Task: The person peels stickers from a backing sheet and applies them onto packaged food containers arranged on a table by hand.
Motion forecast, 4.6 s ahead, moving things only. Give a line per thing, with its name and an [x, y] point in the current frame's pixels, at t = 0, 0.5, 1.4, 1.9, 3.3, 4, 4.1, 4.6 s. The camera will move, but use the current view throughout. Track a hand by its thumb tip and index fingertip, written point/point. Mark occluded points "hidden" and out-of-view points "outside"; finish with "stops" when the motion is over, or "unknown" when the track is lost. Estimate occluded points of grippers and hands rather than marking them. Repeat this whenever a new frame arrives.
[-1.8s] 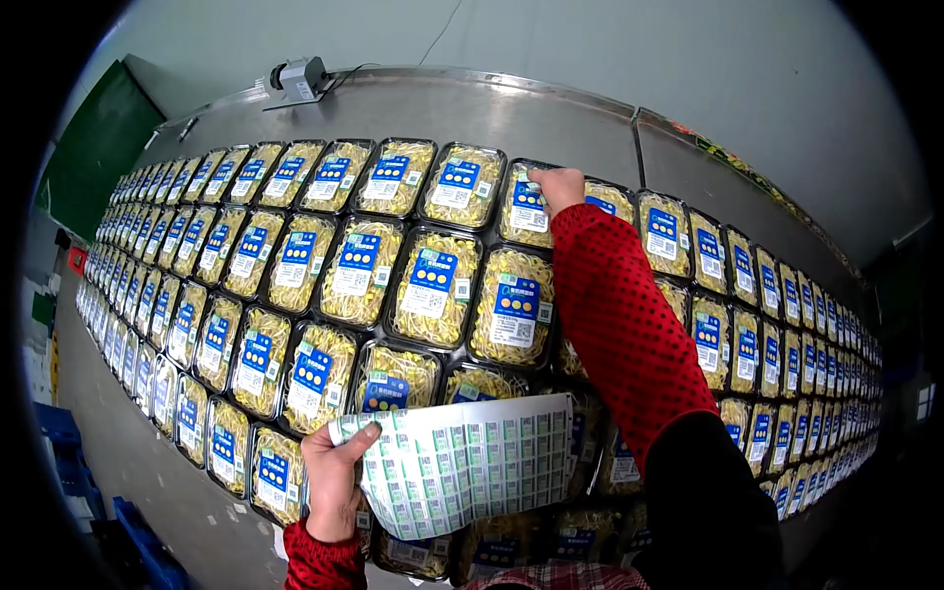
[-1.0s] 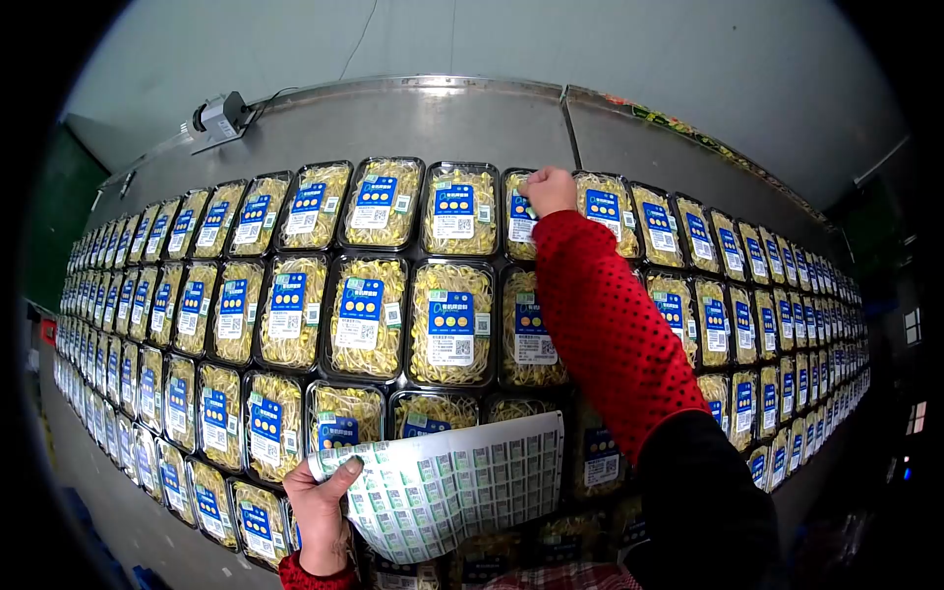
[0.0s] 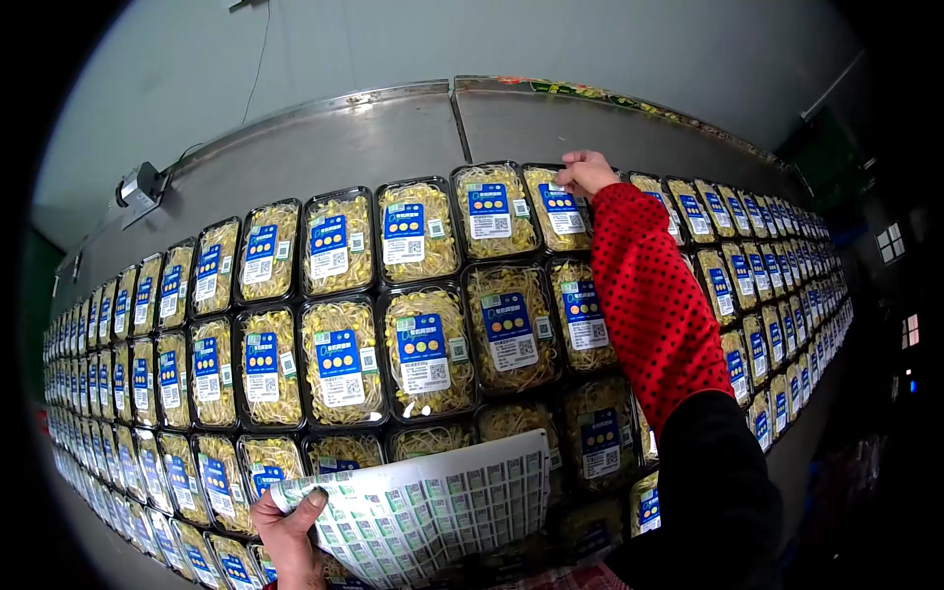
white backing sheet of green stickers: [423, 513] [462, 467] [753, 431] [715, 410] [712, 407] [746, 369] stops
left hand: [319, 492]/[310, 485] [378, 449]/[371, 431] [729, 412]/[724, 435] [693, 397]/[676, 391] [677, 399]/[667, 394] [726, 345]/[707, 342] [721, 346]/[705, 343] [700, 360]/[691, 352]
right hand: [558, 179]/[562, 160] [513, 367]/[488, 334] [763, 391]/[770, 380] [672, 193]/[668, 198] [687, 187]/[690, 181] [708, 186]/[706, 171] [705, 187]/[706, 175] [767, 331]/[754, 313]

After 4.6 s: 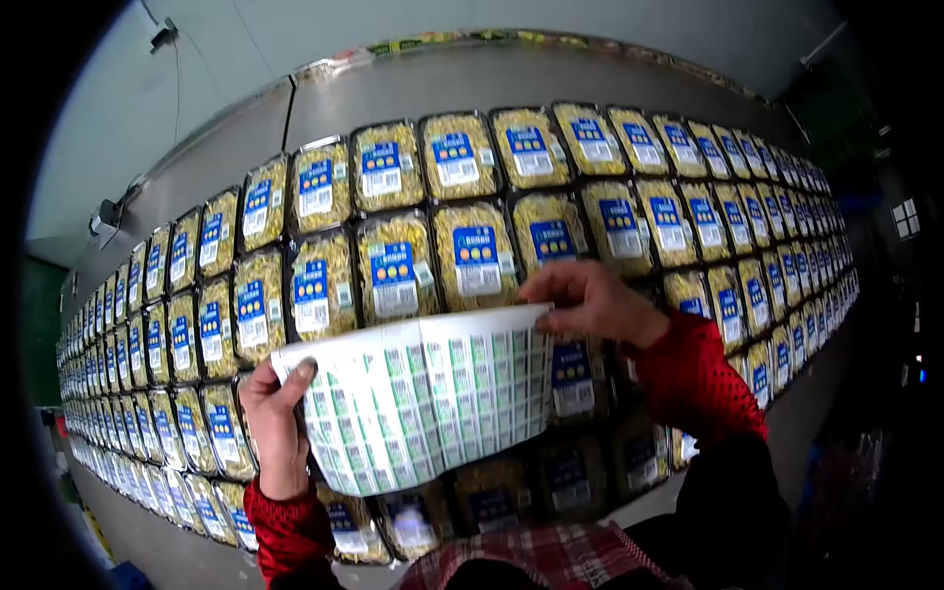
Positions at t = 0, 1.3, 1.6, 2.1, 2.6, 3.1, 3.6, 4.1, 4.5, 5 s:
white backing sheet of green stickers: [428, 395] [560, 407] [549, 408] [521, 392] [533, 437] [500, 470] [442, 470] [437, 483] [458, 484] [497, 471]
left hand: [307, 365]/[305, 352] [467, 410]/[456, 402] [459, 412]/[449, 404] [416, 411]/[408, 400] [414, 450]/[404, 440] [395, 462]/[390, 457] [343, 479]/[345, 477] [337, 490]/[337, 487] [352, 491]/[348, 486] [382, 479]/[377, 473]
right hand: [540, 330]/[521, 296] [527, 127]/[522, 123] [521, 126]/[515, 121] [550, 276]/[520, 249] [596, 352]/[576, 339] [544, 393]/[545, 391] [484, 300]/[482, 303] [462, 227]/[470, 232] [543, 212]/[553, 207] [573, 206]/[589, 194]

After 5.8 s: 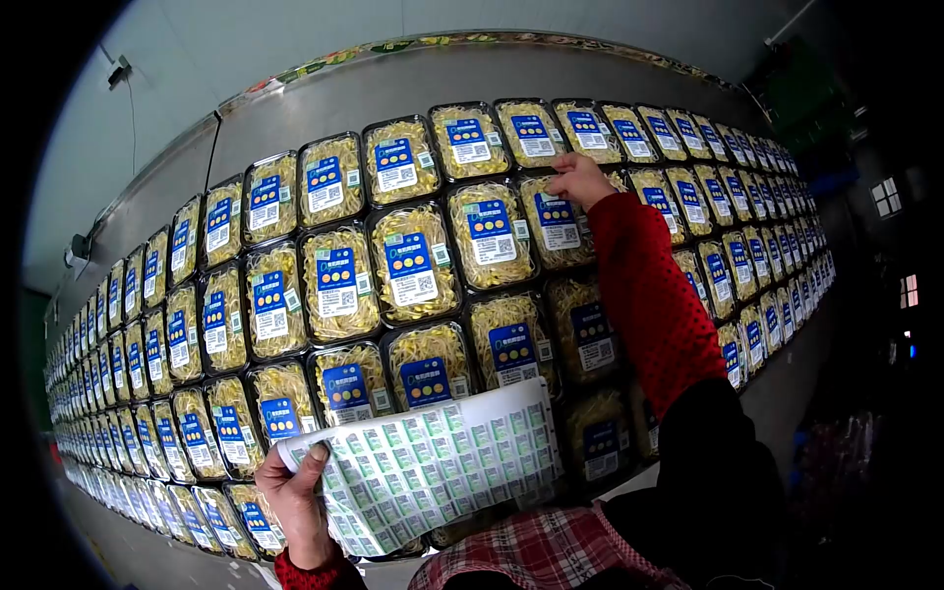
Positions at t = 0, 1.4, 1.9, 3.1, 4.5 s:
white backing sheet of green stickers: [432, 466] [568, 392] [574, 378] [632, 351] [638, 307]
left hand: [318, 449]/[313, 442] [494, 349]/[486, 349] [490, 349]/[483, 351] [572, 311]/[560, 313] [592, 295]/[583, 297]
right hand: [546, 185]/[552, 166] [582, 338]/[585, 336] [610, 182]/[612, 190] [681, 179]/[685, 166] [647, 272]/[632, 249]

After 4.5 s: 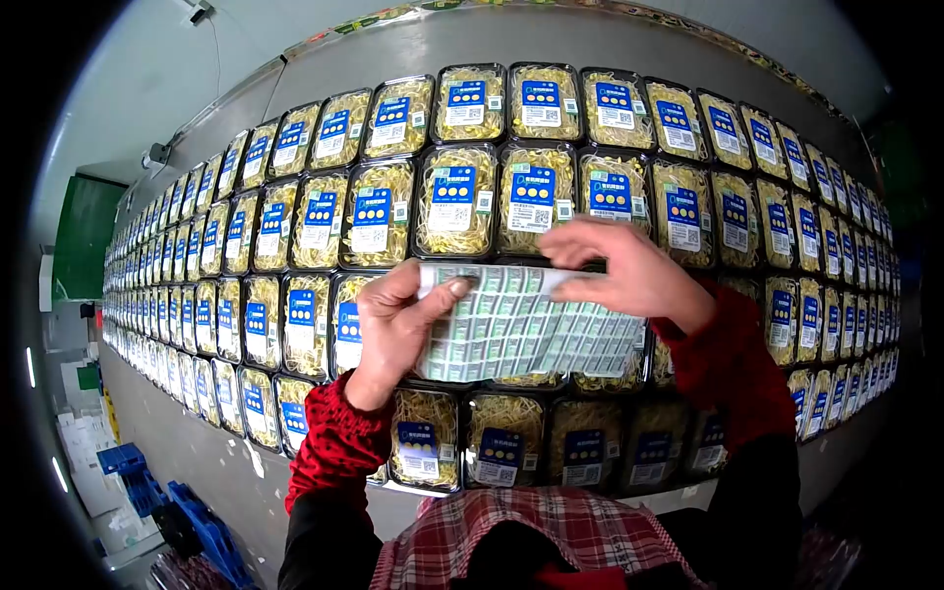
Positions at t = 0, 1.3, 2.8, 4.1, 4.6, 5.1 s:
white backing sheet of green stickers: [527, 322] [482, 296] [513, 295] [600, 289] [606, 300] [629, 296]
left hand: [460, 288]/[452, 287] [394, 229]/[404, 250] [403, 230]/[412, 236] [547, 229]/[541, 222] [545, 243]/[539, 239] [573, 242]/[564, 232]
right hand: [561, 284]/[549, 249] [465, 201]/[464, 196] [655, 78]/[666, 72] [564, 208]/[569, 205] [716, 102]/[720, 110] [767, 119]/[768, 124]

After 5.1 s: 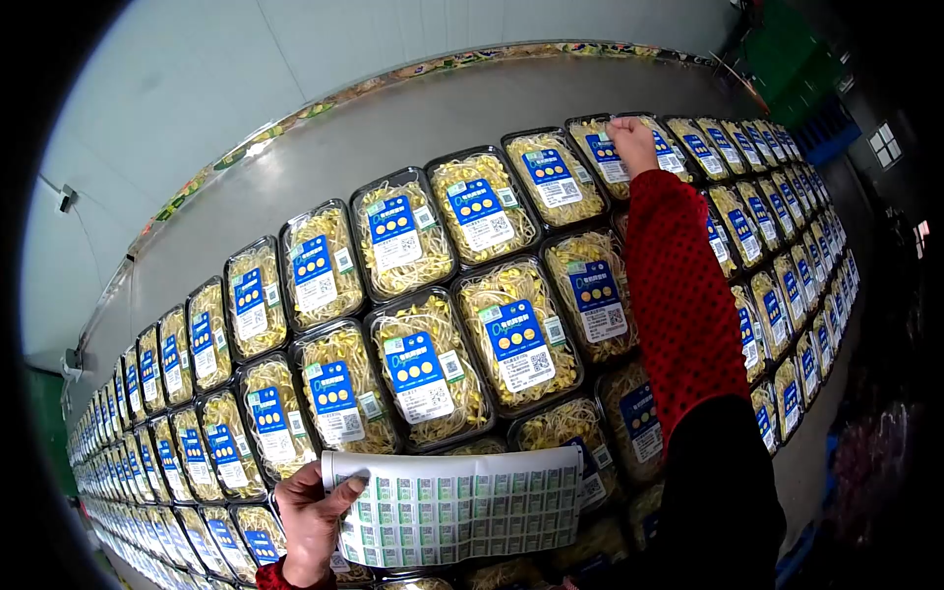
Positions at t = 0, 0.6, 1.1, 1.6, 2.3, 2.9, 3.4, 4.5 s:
white backing sheet of green stickers: [454, 506] [417, 516] outside outside outside outside outside outside
left hand: [362, 482]/[355, 465] [290, 518]/[283, 500] outside outside outside outside outside outside
right hand: [607, 124]/[611, 128] [551, 370]/[539, 360] outside outside outside outside outside [188, 535]/[193, 532]

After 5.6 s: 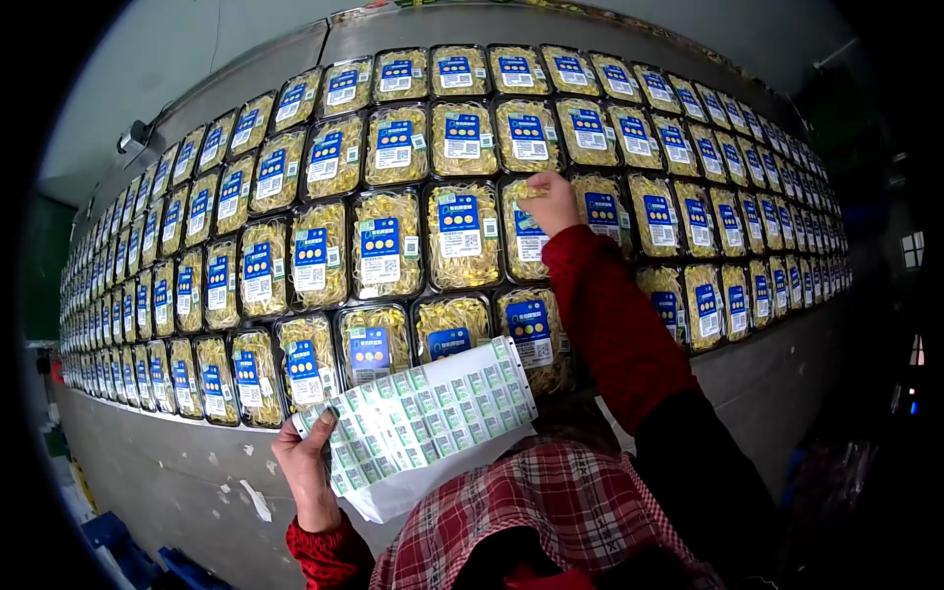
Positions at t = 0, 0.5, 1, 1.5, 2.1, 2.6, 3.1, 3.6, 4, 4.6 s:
white backing sheet of green stickers: [425, 422] [506, 400] [574, 342] [615, 319] [632, 312] [666, 307] [688, 303] [679, 303] [696, 309] [718, 304]
left hand: [327, 415]/[321, 406] [405, 381]/[397, 376] [494, 309]/[486, 308] [525, 280]/[519, 277] [572, 274]/[563, 273] [627, 260]/[620, 258] [649, 251]/[641, 252] [641, 257]/[632, 256] [659, 260]/[652, 256] [691, 257]/[686, 254]
right hand: [520, 202]/[530, 184] [594, 192]/[600, 174] [620, 263]/[608, 245] [682, 276]/[684, 273] [656, 202]/[666, 193] [681, 272]/[672, 255] [697, 274]/[702, 270] [693, 199]/[695, 206] [727, 207]/[731, 205] [740, 198]/[746, 189]

